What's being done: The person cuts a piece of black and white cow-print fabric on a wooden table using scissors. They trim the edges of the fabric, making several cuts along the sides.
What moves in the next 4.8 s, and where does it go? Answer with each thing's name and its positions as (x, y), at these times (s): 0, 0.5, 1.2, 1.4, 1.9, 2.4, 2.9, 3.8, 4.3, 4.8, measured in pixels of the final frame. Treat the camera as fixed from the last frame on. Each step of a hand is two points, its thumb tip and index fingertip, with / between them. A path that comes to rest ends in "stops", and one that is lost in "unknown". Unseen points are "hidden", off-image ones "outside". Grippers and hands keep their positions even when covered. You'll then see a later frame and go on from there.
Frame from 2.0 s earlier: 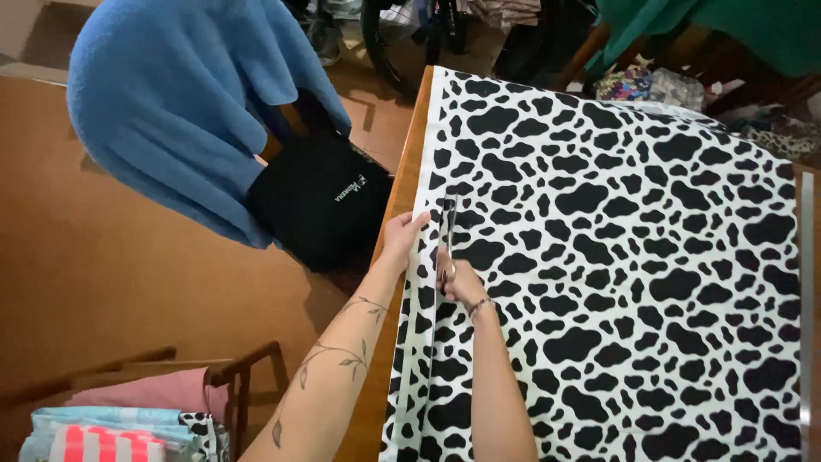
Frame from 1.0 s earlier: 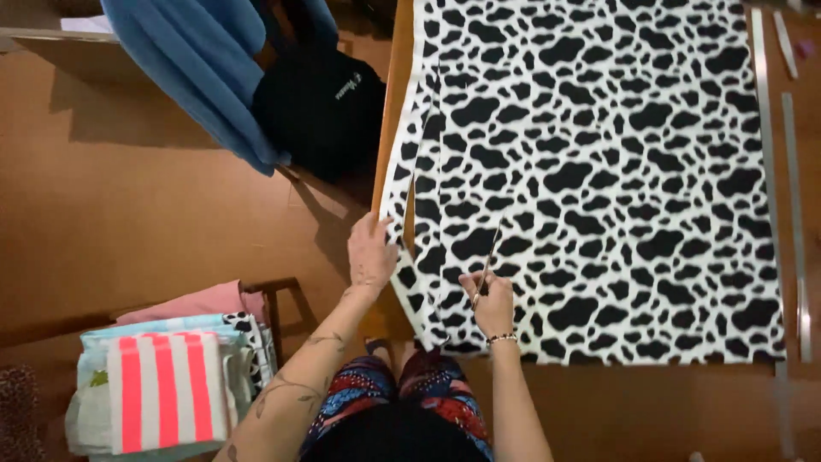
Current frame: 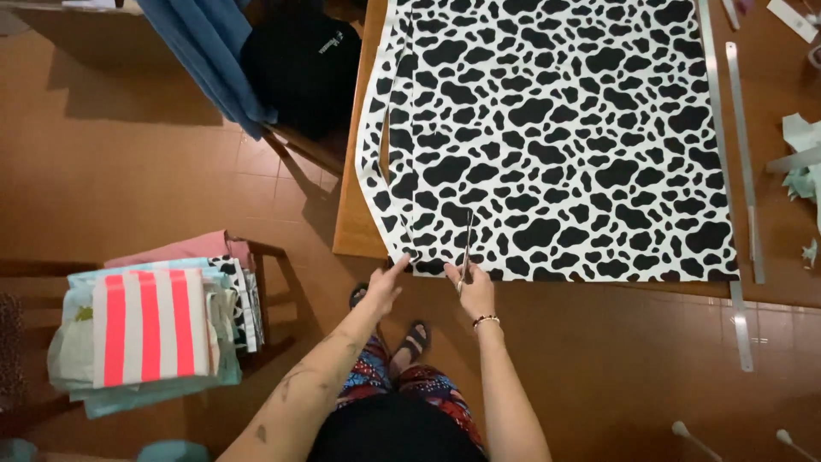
black and white cow-print fabric: (552, 115) (544, 128) (546, 132) (544, 134) (544, 147) (541, 154) (541, 158) (543, 161) (541, 159) (538, 155)
metal scissors: (466, 254) (453, 283) (447, 295) (437, 298) (434, 318) (417, 306) (417, 303) (417, 304) (416, 295) (416, 296)
left hand: (409, 253)/(380, 269) (416, 261)/(386, 260) (357, 264)/(350, 266) (382, 254)/(376, 274) (417, 264)/(411, 269) (413, 268)/(407, 270) stops
right hand: (440, 266)/(453, 275) (431, 293)/(434, 302) (427, 302)/(427, 318) (418, 310)/(419, 325) (417, 333)/(425, 350) (397, 324)/(406, 340) (398, 318)/(410, 340) (395, 320)/(409, 341) (401, 302)/(407, 320) (396, 306)/(412, 328)

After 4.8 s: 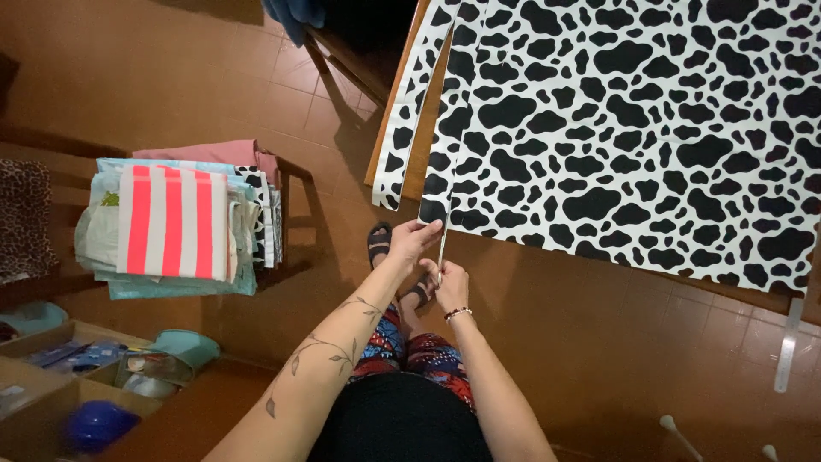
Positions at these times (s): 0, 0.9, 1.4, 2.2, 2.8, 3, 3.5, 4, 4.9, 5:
black and white cow-print fabric: (622, 115) (623, 106) (621, 107) (622, 99) (624, 93) (624, 89) (627, 87) (630, 77) (636, 76) (637, 76)
metal scissors: (441, 252) (442, 239) (442, 240) (445, 228) (447, 219) (448, 219) (449, 209) (453, 191) stops
left hand: (442, 220)/(436, 221) (449, 202)/(441, 205) (448, 200)/(440, 204) (447, 201)/(440, 206) (447, 200)/(439, 207) (447, 202)/(439, 208) (440, 203)/(433, 209) (441, 200)/(433, 205) (458, 155)/(446, 156) (454, 158)/(444, 160)
right hand: (419, 257)/(430, 283) (421, 242)/(427, 272) (419, 246)/(427, 273) (422, 235)/(432, 262) (421, 223)/(431, 251) (425, 224)/(434, 252) (426, 213)/(435, 242) (433, 195)/(436, 225) (434, 193)/(441, 224) (434, 187)/(443, 217)

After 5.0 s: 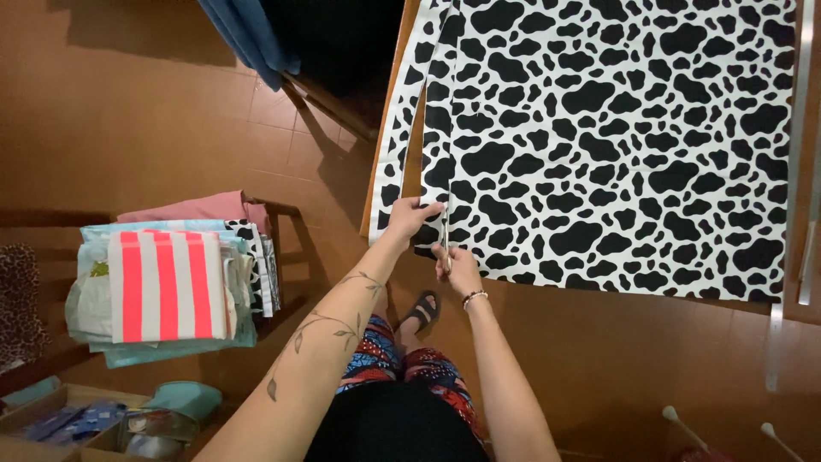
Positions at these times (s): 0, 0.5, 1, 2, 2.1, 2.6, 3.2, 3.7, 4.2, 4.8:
black and white cow-print fabric: (605, 126) (604, 122) (605, 107) (609, 106) (607, 105) (612, 97) (613, 95) (615, 96) (617, 82) (617, 78)
metal scissors: (446, 239) (447, 234) (445, 226) (448, 218) (448, 217) (449, 206) (450, 203) (452, 193) (452, 185) (453, 183)
left hand: (442, 206)/(432, 206) (442, 205)/(432, 204) (442, 206)/(434, 207) (437, 206)/(430, 210) (436, 205)/(429, 210) (435, 209)/(428, 212) (441, 161)/(431, 165) stops
right hand: (427, 244)/(438, 270) (428, 236)/(440, 267) (432, 225)/(438, 249) (431, 217)/(445, 242) (429, 219)/(447, 244) (435, 205)/(439, 229) (433, 202)/(448, 227) (432, 187)/(442, 217) (433, 183)/(441, 206) (433, 183)/(446, 208)

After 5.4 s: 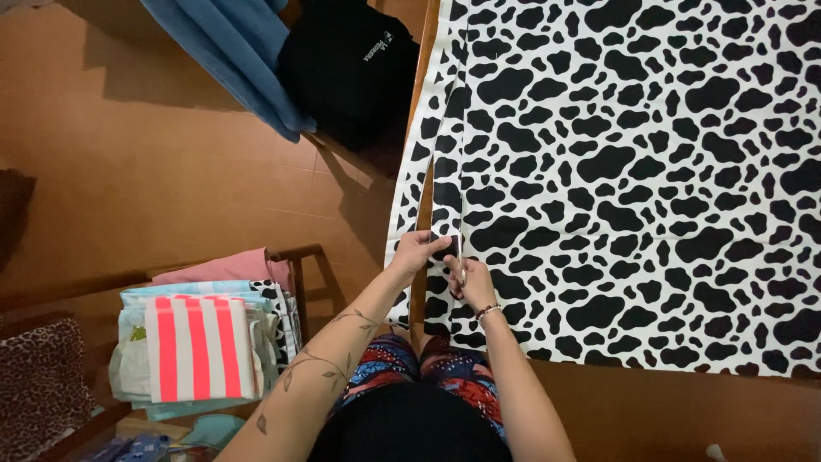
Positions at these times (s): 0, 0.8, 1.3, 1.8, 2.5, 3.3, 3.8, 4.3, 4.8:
black and white cow-print fabric: (626, 160) (625, 150) (622, 146) (621, 145) (620, 144) (618, 147) (624, 141) (624, 138) (625, 133)
metal scissors: (460, 259) (463, 242) (460, 241) (462, 231) (461, 217) (462, 209) (466, 209) (466, 195) (464, 198)
left hand: (451, 239)/(443, 243) (451, 241)/(442, 244) (447, 241)/(440, 245) (446, 243)/(438, 246) (447, 242)/(441, 244) (444, 244)/(439, 243) (452, 191)/(453, 188) (461, 167)/(452, 171) (463, 166)/(453, 171)
right hand: (441, 253)/(452, 282) (443, 236)/(451, 266) (440, 242)/(454, 269) (441, 228)/(453, 257) (440, 215)/(452, 243) (441, 210)/(455, 237) (447, 208)/(456, 234) (447, 190)/(457, 222) (444, 198)/(458, 225)

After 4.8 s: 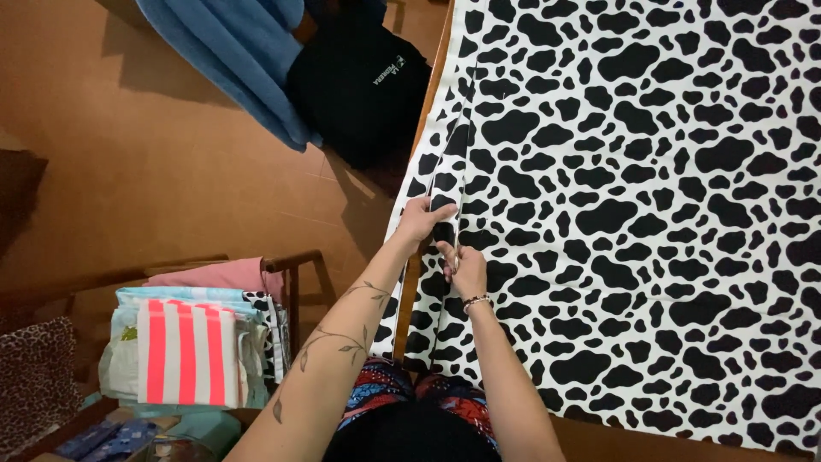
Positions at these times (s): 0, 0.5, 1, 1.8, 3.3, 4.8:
black and white cow-print fabric: (626, 195) (627, 195) (626, 193) (627, 185) (626, 176) (624, 172)
metal scissors: (457, 241) (460, 228) (459, 229) (459, 219) (459, 198) (464, 170)
right hand: (436, 240)/(448, 268) (439, 223)/(446, 255) (435, 228)/(449, 257) (437, 218)/(449, 246) (439, 195)/(450, 223) (443, 165)/(456, 198)

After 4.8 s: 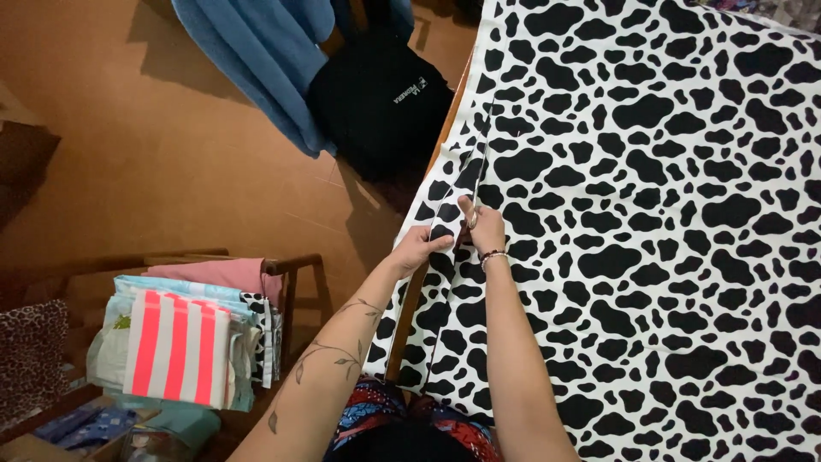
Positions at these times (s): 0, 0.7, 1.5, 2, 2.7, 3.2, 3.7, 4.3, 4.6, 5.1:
black and white cow-print fabric: (634, 221) (631, 218) (630, 227) (635, 239) (674, 204) (647, 282) (640, 296) (644, 274) (639, 264) (641, 259)
metal scissors: (475, 200) (477, 193) (479, 198) (606, 264) (587, 264) (557, 379) (561, 355) (574, 360) (577, 365) (581, 365)
left hand: (454, 238)/(448, 242) (455, 239)/(449, 243) (453, 238)/(448, 242) (435, 257)/(429, 239) (438, 259)/(434, 247) (397, 364)/(397, 350) (411, 341)/(412, 329) (445, 260)/(440, 232) (449, 252)/(447, 227) (447, 251)/(445, 227)
right hand: (455, 194)/(464, 226) (454, 188)/(463, 222) (456, 201)/(468, 235) (564, 274)/(604, 289) (563, 281)/(616, 281) (532, 397)/(565, 403) (528, 366)/(563, 370) (546, 370)/(592, 380) (549, 377)/(587, 392) (552, 382)/(590, 392)

